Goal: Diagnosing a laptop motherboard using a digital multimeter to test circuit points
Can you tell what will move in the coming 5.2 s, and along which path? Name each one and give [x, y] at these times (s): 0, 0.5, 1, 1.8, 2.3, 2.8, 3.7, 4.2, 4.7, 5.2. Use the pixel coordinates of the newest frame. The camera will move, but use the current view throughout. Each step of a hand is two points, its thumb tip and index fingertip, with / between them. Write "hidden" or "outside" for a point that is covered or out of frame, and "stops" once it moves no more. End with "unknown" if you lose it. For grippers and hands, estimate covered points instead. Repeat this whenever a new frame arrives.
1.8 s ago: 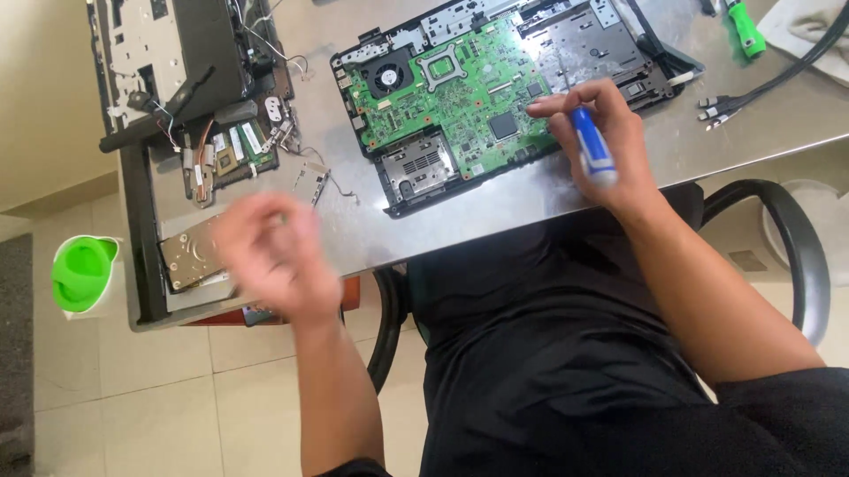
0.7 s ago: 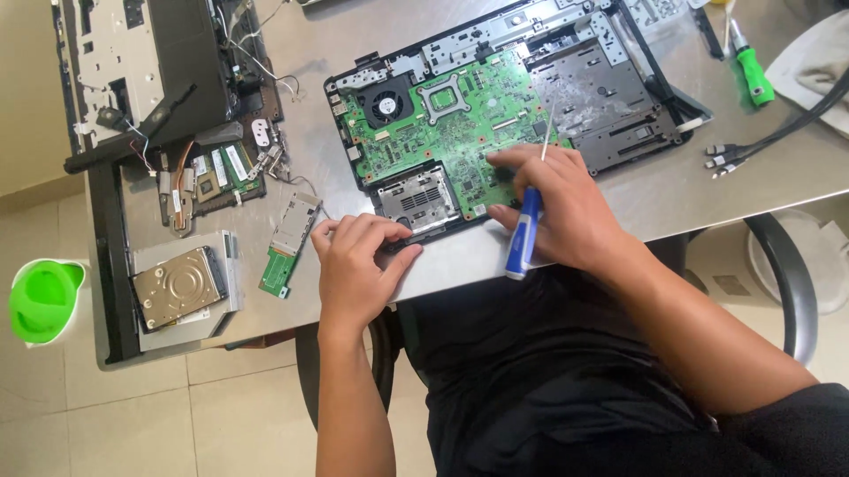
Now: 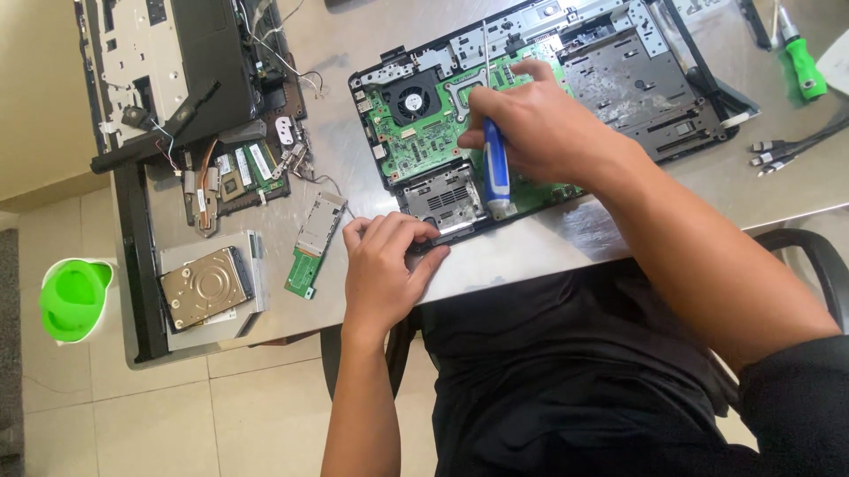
blue-handled screwdriver: [494, 148] [518, 134] [597, 174] [595, 106] [836, 54] [774, 66] stops
black digital multimeter: hidden hidden hidden outside outside outside outside outside outside [524, 174]
red and black test probes with leads: hidden hidden hidden outside outside outside outside outside outside [568, 231]
left hand: [447, 247]/[433, 240] [447, 249]/[433, 245] [449, 246]/[437, 235] [493, 136]/[458, 68] [491, 135]/[467, 65] [486, 140]/[462, 68] [489, 137]/[462, 70] [494, 133]/[466, 68] [585, 116]/[548, 9] [545, 219]/[562, 152]
right hand: [464, 136]/[485, 122] [480, 121]/[503, 110] [553, 148]/[578, 149] [553, 95]/[577, 77] [843, 39]/outside outside outside unknown

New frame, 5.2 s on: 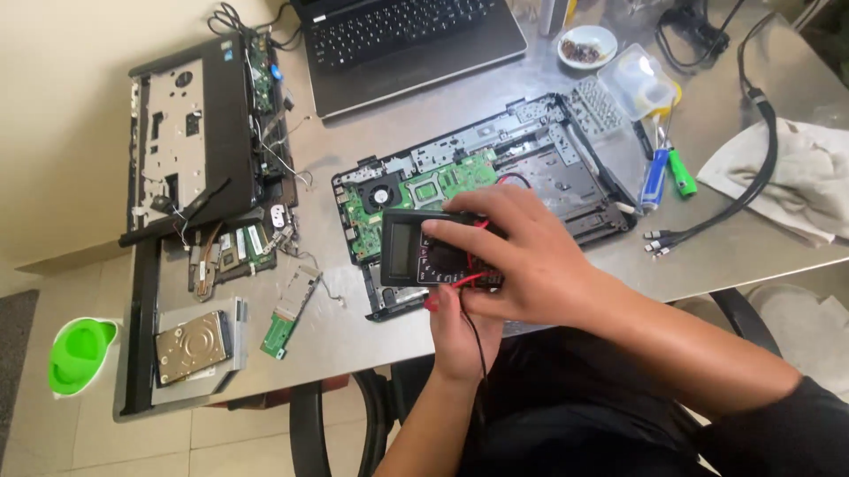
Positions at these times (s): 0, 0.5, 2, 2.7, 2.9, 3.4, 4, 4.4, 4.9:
black digital multimeter: [442, 249] [458, 226] [443, 146] [456, 177] [462, 183] stops
red and black test probes with leads: [458, 291] [500, 272] [493, 167] [490, 175] [487, 172] [489, 167] [488, 174] stops
left hand: [443, 282]/[463, 233] [453, 234]/[483, 220] [453, 182]/[429, 142] [440, 173]/[436, 151] [453, 180]/[440, 156] [459, 181]/[449, 163] [446, 173]/[444, 157] [452, 172]/[448, 160] [446, 162]/[444, 151]
right hand: [446, 285]/[428, 225] [513, 253]/[493, 246] [496, 127]/[482, 69] [461, 173]/[472, 151] [465, 168]/[467, 143] [470, 165]/[468, 154] [465, 166]/[461, 151] [467, 161]/[463, 154] [463, 168]/[464, 155]

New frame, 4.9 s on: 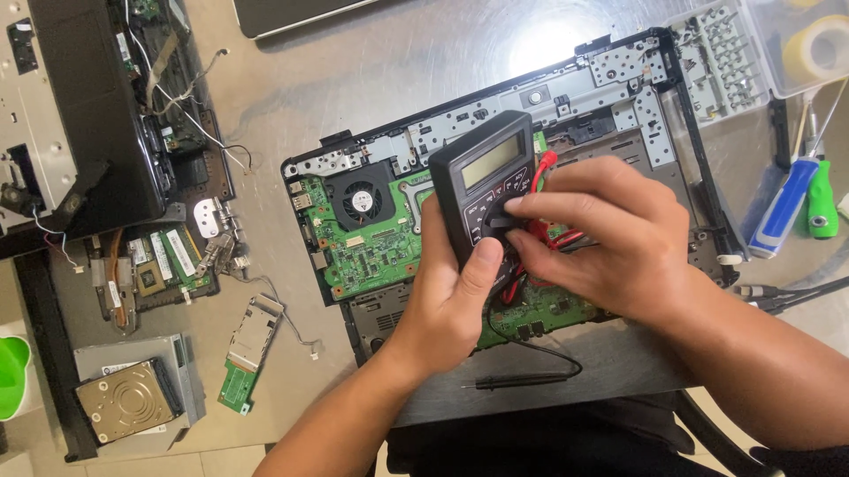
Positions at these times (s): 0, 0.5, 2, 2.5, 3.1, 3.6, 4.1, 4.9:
black digital multimeter: [490, 199] [495, 288] [501, 215] [496, 190] [502, 196] [496, 193] [491, 196] [352, 161]
red and black test probes with leads: [549, 232] [539, 214] [557, 230] [546, 264] [546, 266] [542, 269] [544, 273] [521, 221]
left hand: [488, 242]/[477, 183] [531, 360]/[451, 259] [531, 262]/[519, 196] [514, 258]/[511, 194] [516, 264]/[525, 209] [508, 260]/[522, 210] [504, 255]/[521, 204] [406, 194]/[372, 147]
right hand: [509, 223]/[514, 205] [526, 263]/[516, 245] [533, 223]/[543, 226] [527, 221]/[536, 212] [531, 227]/[540, 217] [535, 223]/[539, 208] [527, 217]/[533, 200] [559, 184]/[548, 159]

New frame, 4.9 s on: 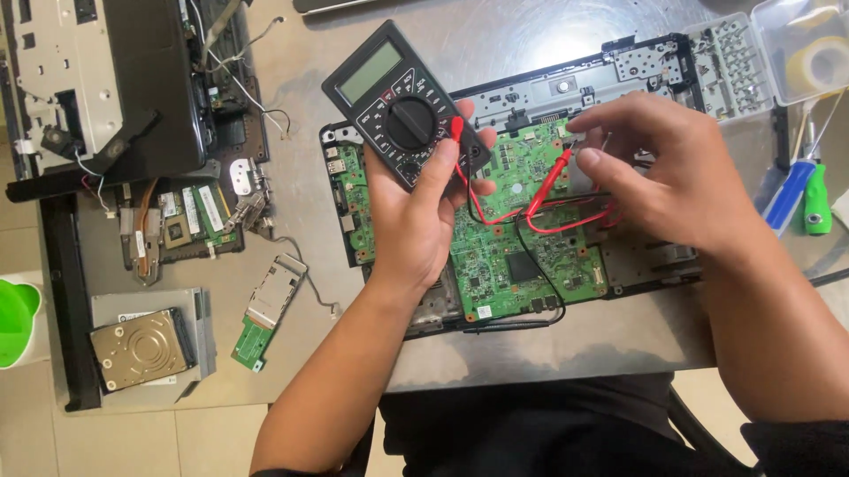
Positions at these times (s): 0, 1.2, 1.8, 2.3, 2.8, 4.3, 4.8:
black digital multimeter: [403, 113] hidden hidden hidden [333, 107] [664, 182] [633, 155]
red and black test probes with leads: [547, 188] [525, 357] [548, 422] [822, 381] outside outside [664, 191]
right hand: [585, 153]/[576, 132] [546, 291]/[524, 250] [571, 418]/[548, 410] [791, 420]/[758, 426] [816, 304]/[848, 304] [812, 186]/[844, 192] [634, 179]/[650, 159]

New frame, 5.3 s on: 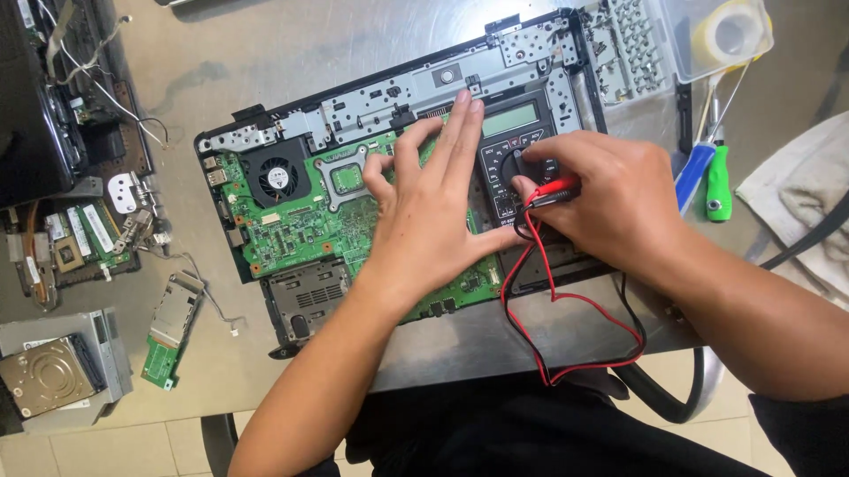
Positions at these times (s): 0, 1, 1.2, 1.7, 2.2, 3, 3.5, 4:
red and black test probes with leads: [556, 191] [561, 193] [559, 189] [550, 197] [557, 187] [543, 203] [536, 196] [546, 196]
right hand: [519, 177]/[529, 158] [524, 171]/[519, 159] [525, 173]/[519, 164] [556, 179]/[521, 172] [525, 178]/[523, 157] [546, 180]/[512, 171] [557, 193]/[513, 170] [549, 195]/[515, 169]

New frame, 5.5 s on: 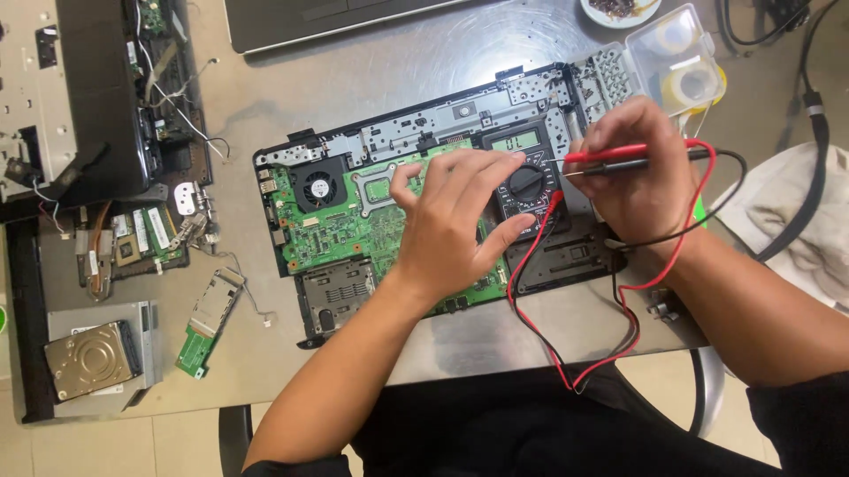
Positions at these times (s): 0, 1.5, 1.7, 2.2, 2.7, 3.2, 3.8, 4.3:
red and black test probes with leads: [613, 159] [408, 254] [397, 255] [379, 239] [366, 240] [300, 202] [332, 222] [329, 279]
left hand: [532, 213]/[520, 162] [379, 279]/[369, 229] [365, 244]/[368, 229] [338, 212]/[355, 209] [351, 217]/[370, 215] [288, 179]/[284, 174] [336, 228]/[335, 194] [319, 283]/[357, 258]
right hand: [647, 112]/[607, 139] [383, 242]/[377, 240] [382, 265]/[380, 241] [389, 260]/[385, 232] [382, 263]/[365, 239] [391, 264]/[384, 285] [417, 234]/[406, 222] [372, 296]/[352, 273]

